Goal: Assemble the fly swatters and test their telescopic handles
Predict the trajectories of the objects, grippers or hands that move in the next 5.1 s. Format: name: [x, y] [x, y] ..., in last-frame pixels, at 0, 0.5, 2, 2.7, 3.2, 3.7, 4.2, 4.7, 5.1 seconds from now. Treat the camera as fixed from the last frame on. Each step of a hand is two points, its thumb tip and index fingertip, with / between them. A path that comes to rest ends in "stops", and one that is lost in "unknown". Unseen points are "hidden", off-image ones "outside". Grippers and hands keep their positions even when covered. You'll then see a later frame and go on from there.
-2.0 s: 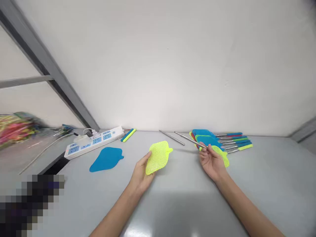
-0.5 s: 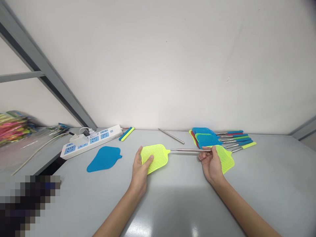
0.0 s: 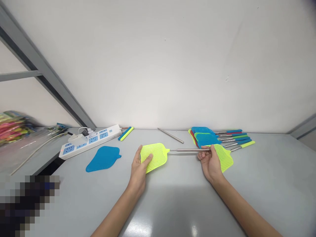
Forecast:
left hand: [153, 154]/[142, 146] [154, 154]/[148, 144] [152, 153]/[144, 141] [153, 154]/[145, 143] [153, 153]/[145, 142] [153, 153]/[145, 143] [157, 155]/[150, 142] [161, 158]/[157, 145] [163, 159]/[158, 147]

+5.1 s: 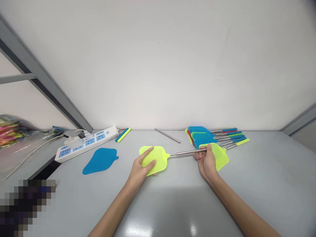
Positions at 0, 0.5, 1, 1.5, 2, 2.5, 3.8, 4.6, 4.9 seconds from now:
neon yellow mesh swatter head: [154, 160] [155, 160] [155, 159] [161, 175] [168, 186] stops
telescopic metal rod: [189, 153] [190, 153] [192, 154] [201, 157] [204, 164] [208, 164] [211, 162] stops
left hand: [159, 159]/[155, 147] [160, 159]/[155, 147] [153, 155]/[145, 146] [164, 165]/[167, 163] [173, 173]/[173, 172] [170, 171]/[173, 168] stops
right hand: [213, 145]/[202, 149] [214, 144]/[204, 148] [212, 145]/[205, 153] [210, 143]/[210, 154] [207, 147]/[211, 160] [213, 149]/[217, 162] [218, 146]/[220, 161] [214, 149]/[215, 163] [215, 149]/[215, 164]

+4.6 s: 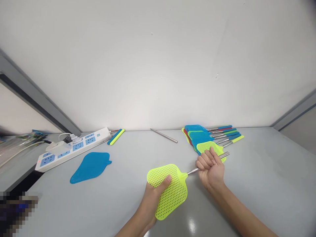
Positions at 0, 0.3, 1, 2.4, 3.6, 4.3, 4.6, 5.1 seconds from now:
neon yellow mesh swatter head: [168, 190] [168, 190] [167, 188] [164, 185] [160, 180] [196, 215] [218, 216] [221, 214]
telescopic metal rod: [209, 164] [210, 164] [208, 163] [203, 162] [202, 161] [195, 157] [189, 160] [188, 159]
left hand: [170, 175]/[172, 173] [171, 175]/[173, 173] [167, 174]/[171, 171] [166, 173]/[168, 167] [160, 166]/[163, 164] [143, 155]/[145, 154] [133, 151]/[130, 145] [125, 145]/[121, 140]
right hand: [212, 148]/[214, 164] [214, 149]/[214, 165] [212, 147]/[213, 160] [203, 149]/[208, 160] [202, 148]/[204, 157] [192, 150]/[191, 165] [187, 152]/[182, 162] [186, 154]/[178, 160]

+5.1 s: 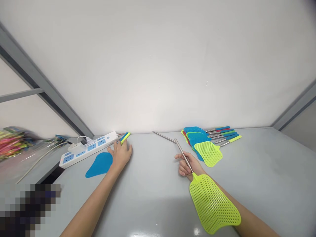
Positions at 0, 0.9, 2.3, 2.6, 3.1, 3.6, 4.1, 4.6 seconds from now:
neon yellow mesh swatter head: [212, 203] [189, 204] [232, 161] [227, 149] [227, 151] [225, 146] [217, 140] [201, 135]
telescopic metal rod: [184, 156] [177, 158] [188, 149] [186, 151] [188, 151] [188, 154] [187, 154] [183, 159]
neon yellow handle grip: [125, 138] [146, 144] [161, 156] [162, 157] [161, 160] [161, 163] [164, 166] [167, 179]
left hand: [130, 145]/[127, 141] [146, 151]/[144, 140] [159, 165]/[161, 155] [159, 164]/[162, 157] [160, 164]/[163, 158] [161, 164]/[165, 161] [165, 167]/[170, 166] [172, 175]/[176, 181]
right hand: [183, 152]/[176, 157] [179, 156]/[171, 154] [188, 149]/[183, 147] [189, 149]/[184, 149] [191, 149]/[186, 149] [193, 149]/[187, 152] [186, 151]/[180, 156] [180, 159]/[174, 162]

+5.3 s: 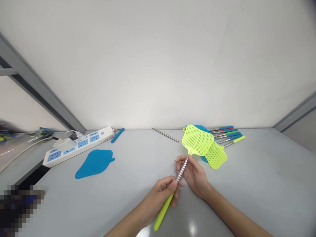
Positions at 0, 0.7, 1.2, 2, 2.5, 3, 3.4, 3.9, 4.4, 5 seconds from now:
neon yellow mesh swatter head: [198, 140] [191, 146] [190, 148] [190, 147] [203, 146] [207, 152] [207, 154] [208, 155] [199, 149] [196, 150]
telescopic metal rod: [181, 172] [178, 176] [175, 183] [176, 181] [186, 172] [188, 177] [188, 178] [189, 179] [186, 177] [185, 180]
neon yellow handle grip: [164, 209] [160, 220] [159, 224] [161, 218] [172, 196] [173, 202] [172, 203] [172, 203] [175, 209] [175, 216]
left hand: [176, 181]/[184, 186] [175, 181]/[182, 189] [169, 177]/[179, 193] [169, 174]/[179, 191] [176, 183]/[178, 199] [177, 184]/[178, 203] [178, 186]/[178, 203] [178, 187]/[178, 202] [181, 189]/[190, 197] [182, 189]/[191, 196]
right hand: [190, 155]/[179, 161] [188, 152]/[182, 154] [185, 158]/[178, 167] [185, 162]/[176, 170] [197, 149]/[186, 150] [198, 155]/[186, 158] [197, 159]/[187, 162] [198, 160]/[188, 163] [192, 156]/[183, 162] [189, 157]/[181, 166]

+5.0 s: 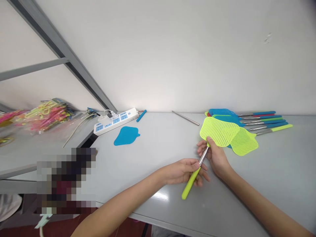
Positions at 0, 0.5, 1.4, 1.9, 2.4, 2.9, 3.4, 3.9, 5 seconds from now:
neon yellow mesh swatter head: [219, 131] [218, 131] [218, 132] [214, 131] [204, 132] [178, 125] [149, 135] [142, 141] [162, 140]
telescopic metal rod: [203, 157] [203, 157] [202, 156] [200, 157] [200, 161] [190, 152] [175, 143] [178, 142] [200, 145]
neon yellow handle grip: [191, 182] [190, 183] [189, 183] [190, 186] [197, 200] [209, 189] [200, 150] [203, 144] [221, 149]
left hand: [199, 163]/[208, 171] [199, 164]/[206, 175] [200, 165]/[204, 175] [201, 165]/[202, 171] [204, 172]/[202, 175] [200, 161]/[200, 163] [183, 142]/[184, 147] [172, 138]/[178, 149] [178, 144]/[184, 152]
right hand: [209, 137]/[199, 145] [209, 137]/[199, 144] [208, 137]/[199, 145] [207, 137]/[196, 145] [201, 140]/[193, 151] [199, 142]/[196, 155] [193, 153]/[186, 143] [201, 143]/[191, 140] [202, 143]/[193, 141]

